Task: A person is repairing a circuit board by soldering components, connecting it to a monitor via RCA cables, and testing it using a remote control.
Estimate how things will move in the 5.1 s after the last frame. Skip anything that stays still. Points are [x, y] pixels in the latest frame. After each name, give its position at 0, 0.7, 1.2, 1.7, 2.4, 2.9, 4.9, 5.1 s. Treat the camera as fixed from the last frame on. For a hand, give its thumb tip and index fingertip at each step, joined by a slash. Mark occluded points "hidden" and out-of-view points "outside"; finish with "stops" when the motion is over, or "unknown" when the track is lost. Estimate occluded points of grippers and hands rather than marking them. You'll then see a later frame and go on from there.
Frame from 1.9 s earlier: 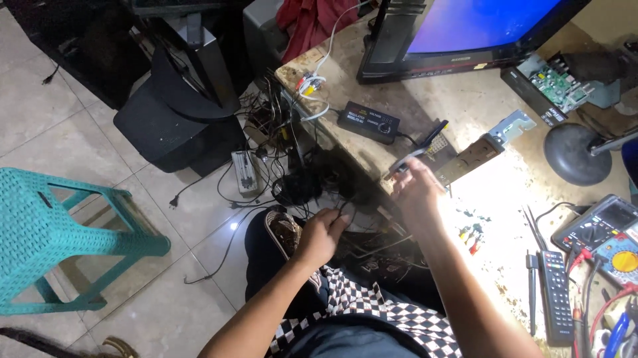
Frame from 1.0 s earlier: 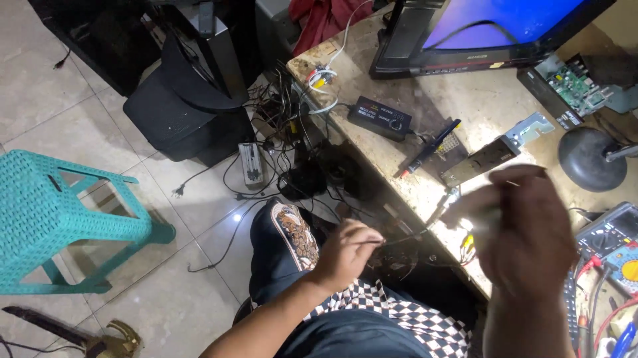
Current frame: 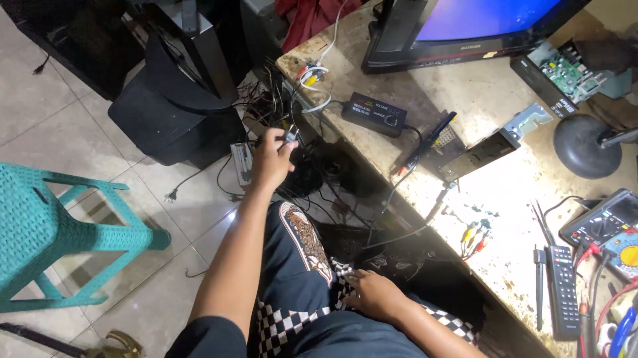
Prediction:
black power cord with plug: [290, 138] [279, 122] [308, 124] hidden hidden hidden hidden hidden
left hand: [291, 143]/[286, 136] [304, 127]/[302, 123] [313, 143]/[314, 133] [431, 238]/[425, 223] [429, 239]/[424, 219] [346, 222]/[343, 211] [274, 273]/[272, 275] unknown
right hand: [345, 300]/[346, 274] [360, 298]/[364, 275] [397, 289]/[394, 276] [501, 256]/[510, 246] [491, 251]/[499, 241] [499, 251]/[499, 244] [375, 307]/[390, 278] [362, 312]/[377, 279]

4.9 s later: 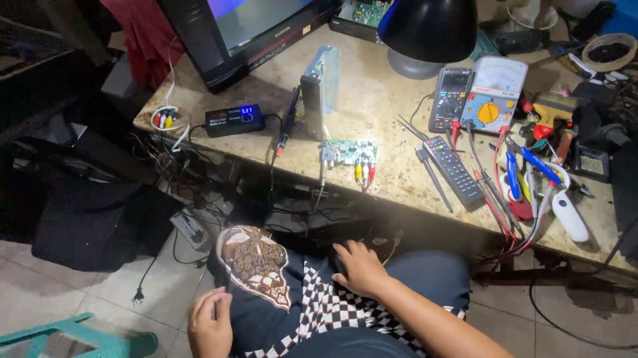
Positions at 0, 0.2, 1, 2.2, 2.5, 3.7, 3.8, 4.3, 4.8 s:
right hand: [334, 276]/[335, 244] [327, 287]/[328, 252] [329, 301]/[330, 291] [366, 248]/[362, 240] [406, 229]/[404, 226] [412, 147]/[413, 141] [410, 181]/[411, 179] [440, 257]/[436, 256] [624, 293]/[608, 288]

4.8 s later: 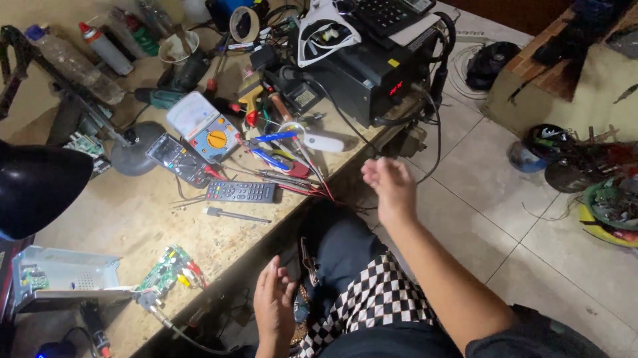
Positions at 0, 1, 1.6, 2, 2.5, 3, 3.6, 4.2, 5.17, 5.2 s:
left hand: [271, 267]/[275, 259] [275, 305]/[279, 317] [270, 309]/[277, 313] [267, 323]/[272, 323] [251, 338]/[260, 341] [246, 345]/[255, 344] [247, 342]/[255, 345] [155, 341]/[139, 347] [107, 292]/[83, 298] [107, 292]/[82, 298]
right hand: [378, 162]/[373, 165] [402, 129]/[397, 130] [398, 154]/[411, 149] [248, 240]/[245, 237] [202, 221]/[201, 219] [178, 213]/[188, 210] [165, 221]/[170, 218] [181, 292]/[164, 258] [173, 292]/[168, 259] [173, 289]/[168, 258]

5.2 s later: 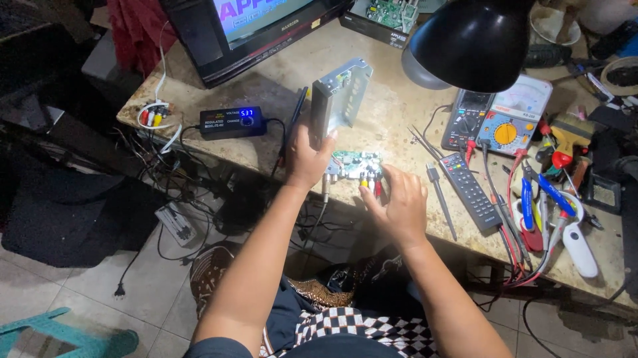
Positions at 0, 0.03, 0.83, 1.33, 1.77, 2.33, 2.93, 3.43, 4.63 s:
small black brush: [441, 201] [441, 201] [441, 201] [441, 201] [441, 201] [441, 201] [432, 191] stops
left hand: [334, 136]/[319, 119] [334, 136]/[319, 119] [329, 136]/[315, 117] [327, 134]/[315, 120] [322, 131]/[315, 123] [322, 127]/[312, 117] [322, 129]/[314, 118] [327, 134]/[311, 118] [331, 136]/[314, 119]
right hand: [360, 190]/[382, 167] [362, 189]/[383, 166] [377, 177]/[386, 167] [392, 163]/[392, 161] [397, 170]/[396, 167] [402, 174]/[401, 170] [427, 196]/[432, 187] [424, 195]/[429, 185] [422, 197]/[427, 190]

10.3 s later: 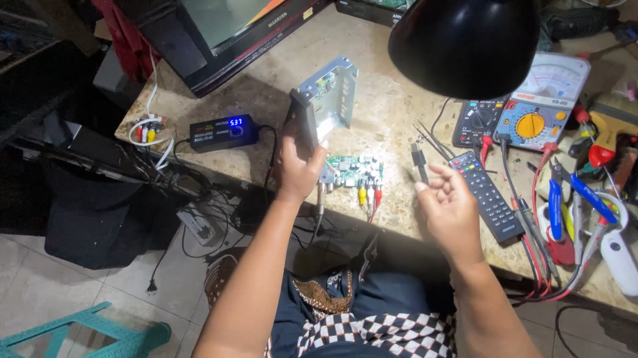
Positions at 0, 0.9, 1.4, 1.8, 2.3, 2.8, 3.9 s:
small black brush: [426, 182] [416, 208] [399, 210] [396, 209] [393, 210] [397, 212] [405, 205]
left hand: [327, 147]/[304, 123] [323, 150]/[303, 124] [327, 148]/[303, 126] [322, 147]/[297, 124] [309, 149]/[293, 125] [312, 148]/[295, 124] [321, 155]/[303, 133]
right hand: [423, 186]/[432, 169] [402, 203]/[405, 198] [380, 203]/[388, 195] [377, 202]/[383, 197] [377, 205]/[381, 201] [379, 208]/[386, 200] [384, 203]/[393, 190]

